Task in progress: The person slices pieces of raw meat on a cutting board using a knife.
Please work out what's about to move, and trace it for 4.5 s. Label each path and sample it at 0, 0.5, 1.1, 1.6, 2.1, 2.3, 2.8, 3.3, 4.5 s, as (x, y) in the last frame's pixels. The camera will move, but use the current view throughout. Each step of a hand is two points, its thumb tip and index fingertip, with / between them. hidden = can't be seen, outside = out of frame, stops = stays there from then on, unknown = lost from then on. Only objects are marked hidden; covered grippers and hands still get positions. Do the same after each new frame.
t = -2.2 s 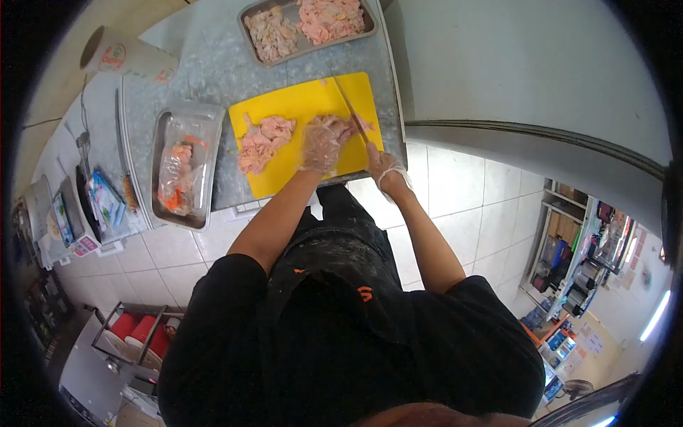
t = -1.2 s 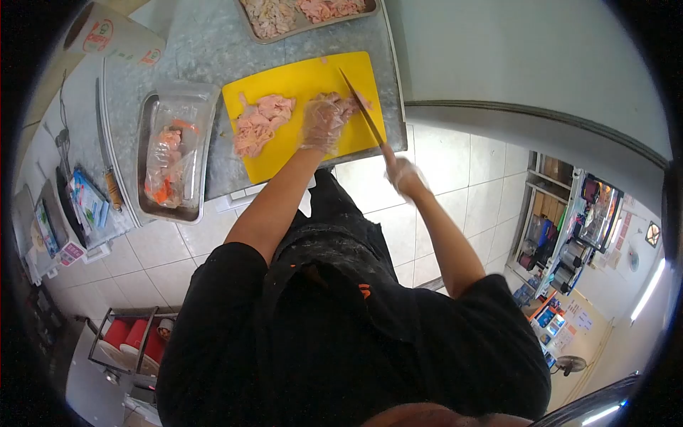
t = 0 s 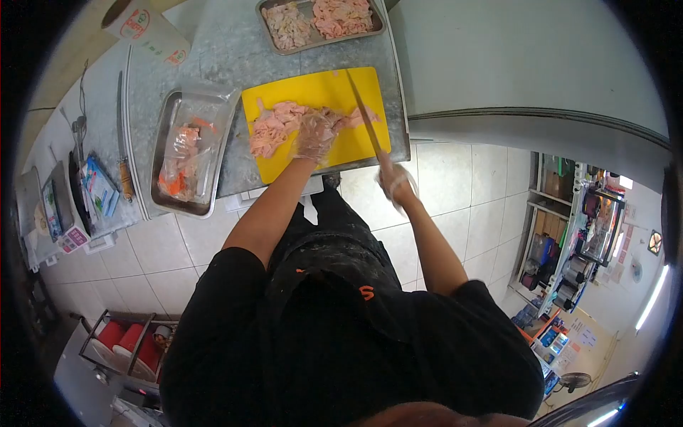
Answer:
long knife with white handle: (367, 122) (358, 132) (393, 175) (334, 69) outside (347, 30) (276, 54) (348, 41) (357, 115)
raw pink meat piece: (339, 120) (332, 119) (335, 123) (355, 117) (308, 29) hidden hidden hidden hidden
raw pink meat piece: hidden hidden hidden hidden hidden (295, 115) (287, 114) (339, 124) (347, 113)
bunch of raw meat slices: (369, 115) (369, 115) (369, 115) (366, 117) (367, 23) hidden hidden hidden hidden
left hand: (343, 121)/(344, 115) (337, 121)/(338, 115) (346, 128)/(343, 121) (365, 115)/(356, 116) (328, 31)/(319, 24) (282, 103)/(274, 91) (278, 127)/(270, 116) (334, 131)/(331, 129) (352, 122)/(356, 115)
right hand: (381, 166)/(382, 158) (375, 179)/(375, 157) (386, 205)/(399, 210) (363, 112)/(367, 108) (372, 17)/(377, 18) (350, 69)/(355, 69) (299, 107)/(306, 99) (361, 126)/(370, 113) (370, 161)/(375, 165)

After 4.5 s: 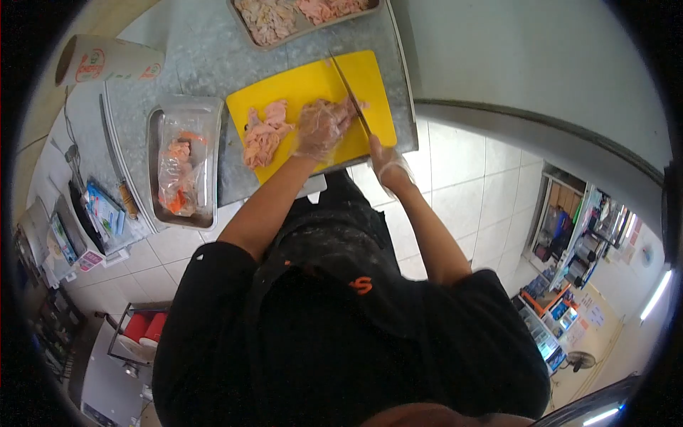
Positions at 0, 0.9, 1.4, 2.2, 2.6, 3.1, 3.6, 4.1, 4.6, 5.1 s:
long knife with white handle: (356, 108) (380, 163) (375, 146) (351, 131) (350, 123) (351, 137) (335, 140) (361, 178) (309, 70) outside
raw pink meat piece: (344, 110) (339, 111) (339, 113) (326, 119) (322, 119) (304, 132) (307, 135) (297, 131) (326, 118) (327, 4)
bunch of raw meat slices: hidden (354, 109) (354, 109) (354, 109) (354, 109) (354, 109) (354, 109) (354, 109) (347, 109) outside
left hand: (351, 120)/(355, 112) (348, 115)/(351, 107) (344, 122)/(347, 113) (329, 126)/(327, 122) (328, 126)/(332, 118) (310, 141)/(313, 130) (312, 138)/(311, 132) (310, 135)/(306, 127) (334, 122)/(329, 117) (338, 1)/outside
right hand: (373, 161)/(379, 160) (390, 189)/(394, 207) (389, 176)/(394, 203) (366, 163)/(375, 182) (366, 173)/(373, 158) (370, 177)/(375, 184) (351, 175)/(359, 180) (377, 208)/(382, 224) (345, 105)/(351, 99) outside

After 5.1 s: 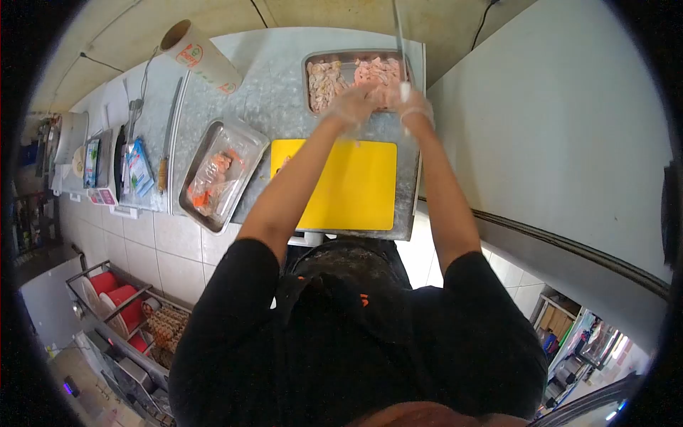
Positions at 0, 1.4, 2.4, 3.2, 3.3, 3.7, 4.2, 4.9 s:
long knife with white handle: (401, 51) (358, 124) (355, 133) (376, 140) (367, 139) (399, 155) (362, 173) (383, 203)
raw pink meat piece: hidden (319, 194) (331, 214) (332, 218) (334, 215) (353, 190) (353, 184) (352, 178)
left hand: (378, 96)/(376, 87) (325, 196)/(332, 194) (327, 213)/(330, 204) (316, 211)/(318, 210) (321, 210)/(322, 209) (343, 190)/(346, 191) (362, 190)/(363, 179) (358, 183)/(358, 180)
right hand: (392, 93)/(400, 92) (321, 202)/(324, 193) (335, 213)/(348, 202) (358, 218)/(366, 208) (366, 217)/(369, 210) (387, 195)/(399, 190) (373, 204)/(376, 198) (398, 229)/(405, 245)

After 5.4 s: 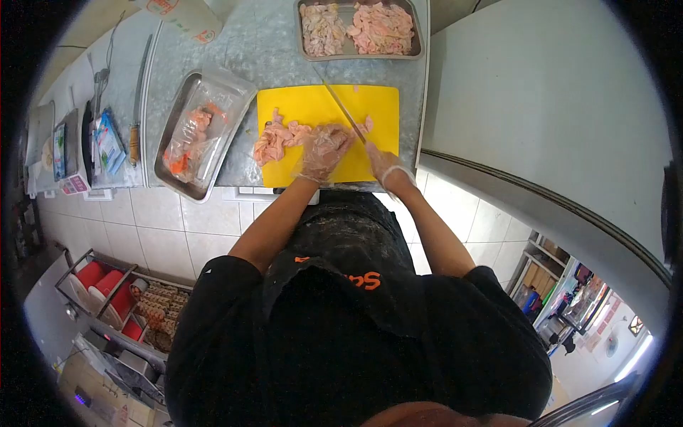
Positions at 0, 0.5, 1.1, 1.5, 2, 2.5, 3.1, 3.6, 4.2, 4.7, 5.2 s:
long knife with white handle: (347, 115) (382, 186) (334, 117) (333, 116) (342, 126) (365, 168) (352, 143) (397, 163) (356, 59) (426, 29) (408, 115)
raw pink meat piece: (344, 133) (342, 133) (332, 140) (330, 139) (336, 138) (336, 139) (337, 138) (339, 141) (341, 132) (351, 99) (307, 67)
bunch of raw meat slices: (367, 125) (367, 125) (367, 125) (367, 125) (367, 125) (367, 125) (367, 125) (367, 125) (366, 128) (406, 34) hidden
left hand: (353, 142)/(352, 134) (349, 136)/(348, 133) (338, 151)/(336, 142) (340, 144)/(339, 136) (342, 143)/(340, 137) (341, 145)/(335, 142) (337, 150)/(337, 137) (340, 150)/(343, 137) (346, 137)/(347, 127) (364, 102)/(358, 103) (316, 77)/(312, 70)
right hand: (372, 151)/(375, 158) (393, 211)/(399, 225) (353, 159)/(356, 147) (348, 153)/(355, 149) (356, 167)/(368, 175) (378, 198)/(382, 214) (368, 191)/(374, 202) (381, 214)/(396, 215) (367, 112)/(371, 111) (413, 77)/(415, 80) (406, 164)/(404, 162)

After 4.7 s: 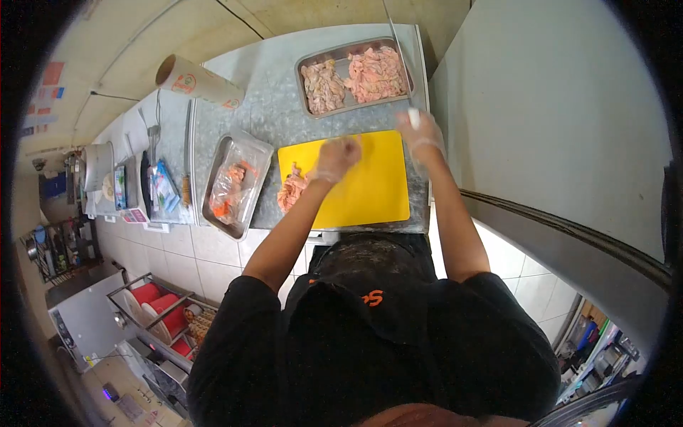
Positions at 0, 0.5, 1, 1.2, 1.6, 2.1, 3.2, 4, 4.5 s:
long knife with white handle: (403, 66) (407, 155) (278, 150) (313, 127) (345, 136) (366, 147) (368, 178) (373, 204) (370, 186)
raw pink meat piece: (349, 149) (308, 126) hidden hidden hidden hidden hidden hidden hidden
raw pink meat piece: hidden (312, 182) (302, 190) (308, 192) (328, 206) (350, 214) (354, 192) stops
left hand: (360, 151)/(357, 151) (316, 134)/(314, 127) (303, 195)/(304, 185) (290, 193)/(288, 176) (334, 203)/(338, 205) (349, 204)/(353, 199) (361, 206)/(360, 192) (353, 185)/(350, 183) (358, 188)/(356, 185)
right hand: (401, 117)/(408, 119) (408, 203)/(410, 201) (309, 188)/(315, 182) (315, 193)/(323, 189) (330, 207)/(348, 202) (350, 214)/(364, 205) (371, 221)/(374, 230) (378, 231)/(382, 250) (371, 233)/(377, 240)

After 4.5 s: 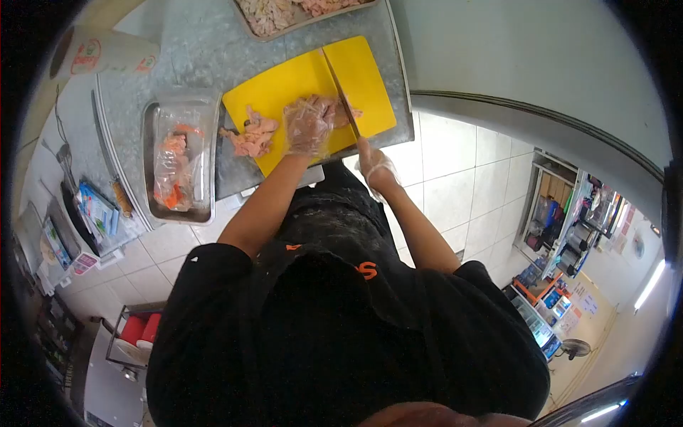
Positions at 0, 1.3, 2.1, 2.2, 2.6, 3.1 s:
long knife with white handle: (345, 105) (326, 74) outside outside (343, 21) (329, 52)
raw pink meat piece: (332, 112) (323, 126) (336, 130) (331, 119) (346, 110) (335, 109)
bunch of raw meat slices: (355, 113) (355, 116) outside outside hidden hidden
left hand: (336, 109)/(331, 107) (336, 122)/(330, 120) (348, 114)/(342, 120) (346, 114)/(338, 117) (347, 113)/(341, 115) (325, 107)/(318, 90)
right hand: (364, 155)/(366, 161) (360, 126)/(367, 107) outside outside (361, 106)/(356, 95) (361, 104)/(371, 98)

